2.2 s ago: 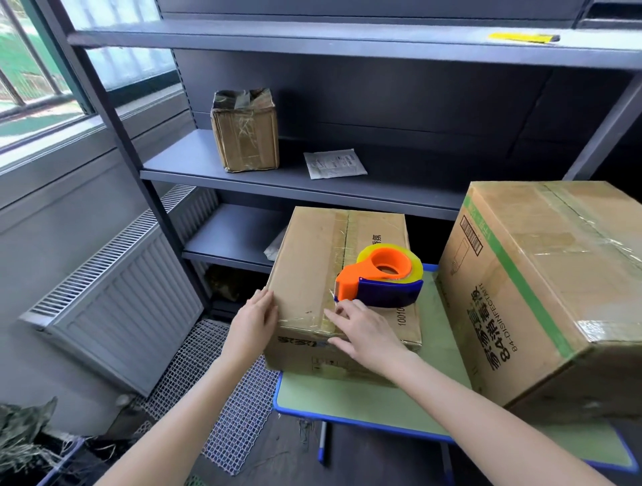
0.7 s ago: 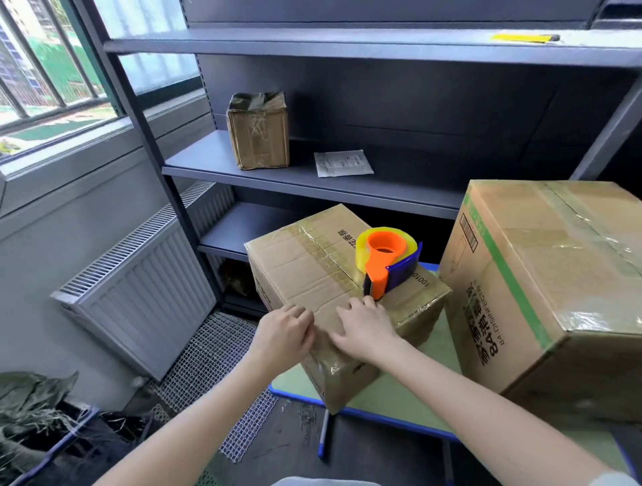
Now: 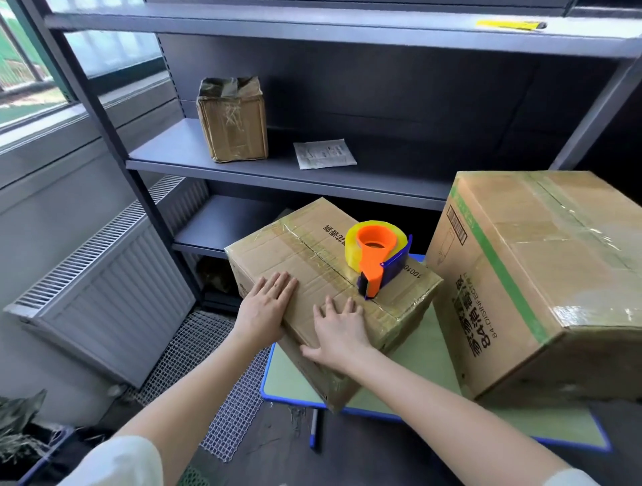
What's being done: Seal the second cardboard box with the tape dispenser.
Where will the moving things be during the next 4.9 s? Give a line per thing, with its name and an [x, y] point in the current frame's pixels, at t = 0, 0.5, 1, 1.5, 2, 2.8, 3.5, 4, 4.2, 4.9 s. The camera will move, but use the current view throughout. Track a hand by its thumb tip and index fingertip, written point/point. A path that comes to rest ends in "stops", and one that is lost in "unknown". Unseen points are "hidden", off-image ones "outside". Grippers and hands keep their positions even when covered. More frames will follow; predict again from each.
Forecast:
orange and blue tape dispenser with yellow roll: [376, 256] [376, 256] [376, 256] [376, 256] [376, 256] [376, 256] [322, 229] [321, 212] [339, 197] [371, 261]
medium cardboard box with black lettering: [329, 291] [331, 308] [341, 307] [340, 301] [341, 301] [335, 300] [344, 296] stops
left hand: [275, 333]/[290, 285] [345, 353]/[330, 315] [249, 320]/[239, 296] [274, 345]/[259, 315] [283, 349]/[285, 338] [333, 361]/[330, 356] [319, 264]/[313, 252] [326, 247]/[312, 235] [334, 230]/[325, 225] [339, 282]/[346, 273]
right hand: [302, 343]/[317, 298] [394, 356]/[369, 302] [316, 360]/[309, 304] [352, 339]/[322, 313] [306, 357]/[318, 310] [367, 358]/[338, 321] [360, 309]/[352, 300] [359, 304]/[353, 303] [359, 292]/[358, 278] [375, 274]/[372, 234]

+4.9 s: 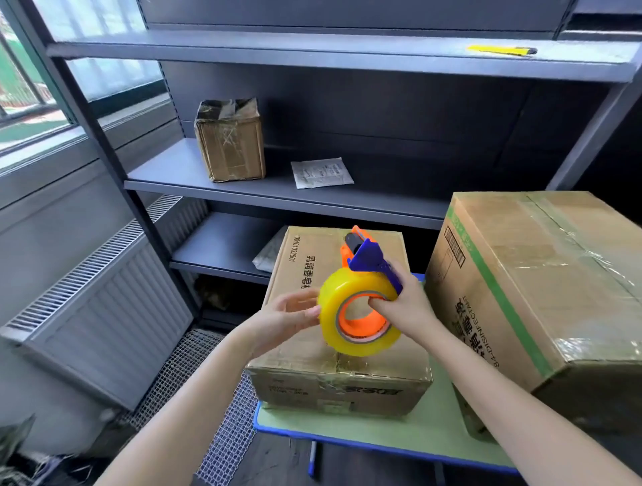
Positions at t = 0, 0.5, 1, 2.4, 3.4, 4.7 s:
orange and blue tape dispenser with yellow roll: [361, 296] [363, 313] [326, 346] [320, 438] [392, 453] [430, 429]
medium cardboard box with black lettering: [336, 326] [336, 326] [336, 326] [336, 326] [336, 326] [327, 313]
left hand: [332, 311]/[340, 301] [320, 277]/[325, 292] [288, 293]/[292, 314] [248, 355]/[242, 378] [307, 380]/[297, 352] [270, 347]/[269, 328]
right hand: [370, 300]/[367, 259] [363, 311]/[362, 265] [344, 311]/[323, 262] [350, 336]/[309, 307] [346, 341]/[307, 310] [390, 339]/[339, 313]

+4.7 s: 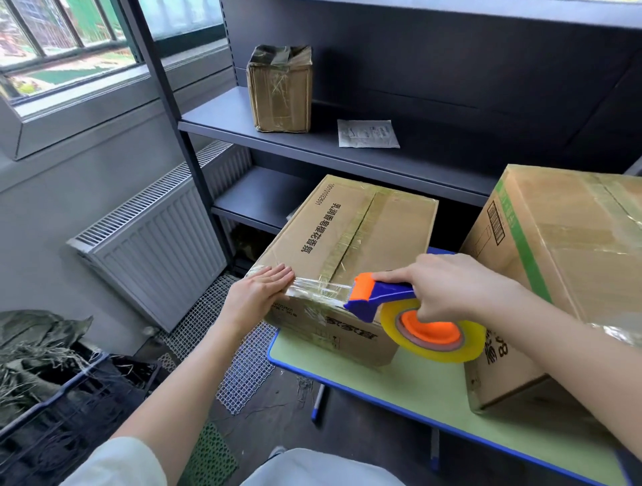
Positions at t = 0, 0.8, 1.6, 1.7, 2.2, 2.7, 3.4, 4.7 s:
orange and blue tape dispenser with yellow roll: [411, 316] [398, 314] [423, 329] [423, 336] [419, 337] [400, 330] [417, 354] [392, 242]
medium cardboard box with black lettering: [346, 261] [366, 243] stops
left hand: [289, 287]/[291, 272] [352, 304]/[347, 288] [328, 292]/[323, 274] [329, 293]/[323, 274] [365, 308]/[362, 293] [340, 293]/[341, 282] [331, 312]/[342, 285] [412, 345]/[421, 331]
right hand: [404, 295]/[358, 262] [387, 298]/[361, 259] [428, 308]/[390, 268] [428, 315]/[393, 274] [420, 324]/[393, 281] [396, 313]/[370, 272] [415, 327]/[378, 302] [382, 271]/[375, 228]

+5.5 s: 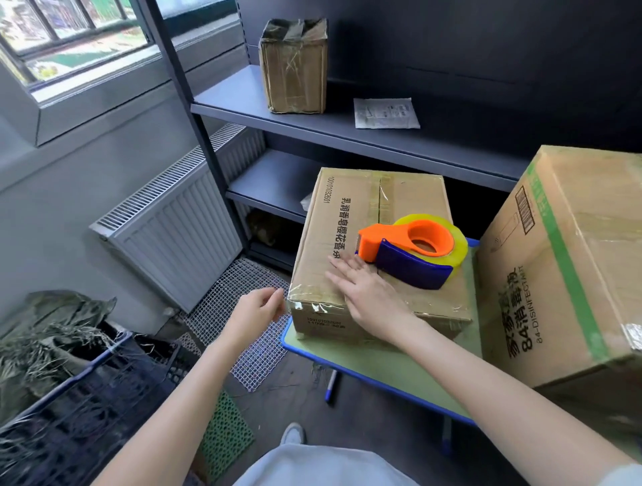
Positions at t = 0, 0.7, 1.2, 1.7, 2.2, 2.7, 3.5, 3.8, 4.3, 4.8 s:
left hand: [281, 288]/[283, 314] [292, 296]/[273, 310] [284, 288]/[276, 287] [277, 280]/[269, 283] [283, 267]/[274, 255] [320, 282]/[326, 270] [410, 316]/[413, 302] [416, 317]/[425, 307] [425, 325]/[426, 305] [432, 317]/[428, 306]
right hand: [347, 294]/[330, 273] [294, 303]/[283, 282] [283, 284]/[278, 267] [275, 275]/[274, 260] [300, 274]/[304, 244] [342, 290]/[330, 263] [440, 310]/[416, 289] [442, 320]/[424, 292] [431, 321]/[421, 290] [422, 318]/[419, 298]

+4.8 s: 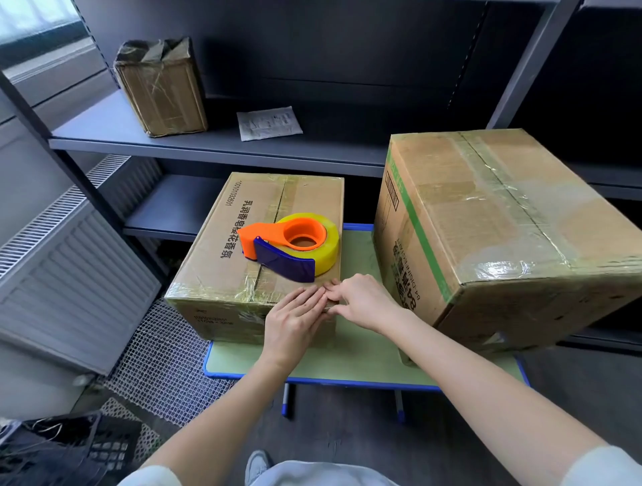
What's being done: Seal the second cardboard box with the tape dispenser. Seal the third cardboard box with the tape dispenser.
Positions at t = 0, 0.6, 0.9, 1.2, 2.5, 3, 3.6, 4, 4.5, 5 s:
orange and blue tape dispenser with yellow roll: [291, 246] [291, 246] [291, 246] [285, 243] [440, 157] [571, 188] [641, 200] stops
large cardboard box with green stripe: [492, 240] [492, 240] [492, 240] [492, 240] [492, 240] [492, 240] [492, 240] [481, 261] [477, 272] [474, 266]
left hand: [328, 303]/[326, 294] [323, 309]/[327, 296] [292, 302]/[299, 290] [267, 270]/[271, 253] [396, 176]/[389, 142] [484, 208]/[480, 175] [428, 195]/[436, 175] [440, 213]/[430, 204] [452, 258]/[431, 215] [461, 262]/[423, 219]
right hand: [324, 306]/[321, 289] [324, 303]/[316, 284] [319, 287]/[326, 287] [288, 270]/[294, 233] [424, 184]/[433, 150] [510, 219]/[525, 177] [438, 255]/[445, 222] [464, 283]/[461, 235] [490, 319]/[497, 270] [532, 298]/[526, 275]

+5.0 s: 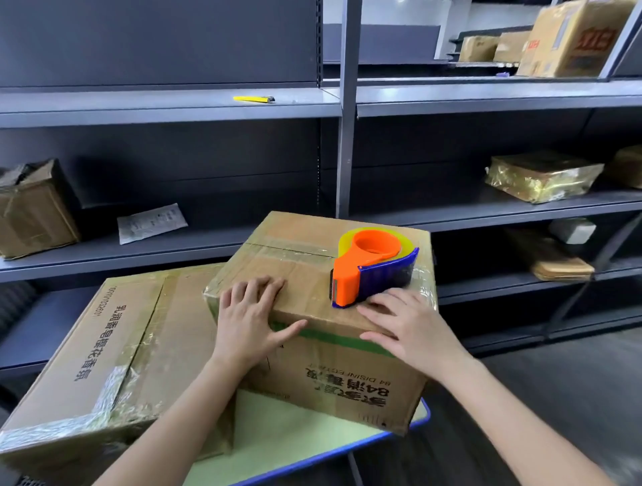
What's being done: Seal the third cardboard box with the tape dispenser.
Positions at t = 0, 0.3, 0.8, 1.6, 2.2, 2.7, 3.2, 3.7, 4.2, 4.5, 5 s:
orange and blue tape dispenser with yellow roll: [374, 264] [374, 264] [371, 251] [367, 248] [352, 229] [334, 235] [303, 231] [302, 229] [294, 235] stops
left hand: [306, 316]/[279, 285] [323, 324]/[284, 299] [370, 290]/[358, 286] [340, 263]/[350, 253] [309, 205]/[306, 220] [289, 222]/[284, 229] [240, 232]/[244, 231] [206, 250]/[209, 252] [214, 270]/[220, 277] [225, 270]/[230, 275] [225, 247]/[228, 266]
right hand: [361, 332]/[362, 312] [389, 314]/[375, 288] [393, 276]/[372, 233] [377, 253]/[366, 231] [323, 235]/[330, 201] [325, 232]/[314, 191] [302, 231]/[273, 189] [302, 222]/[270, 204] [286, 222]/[258, 204] [286, 226]/[260, 207] [284, 220]/[247, 195]

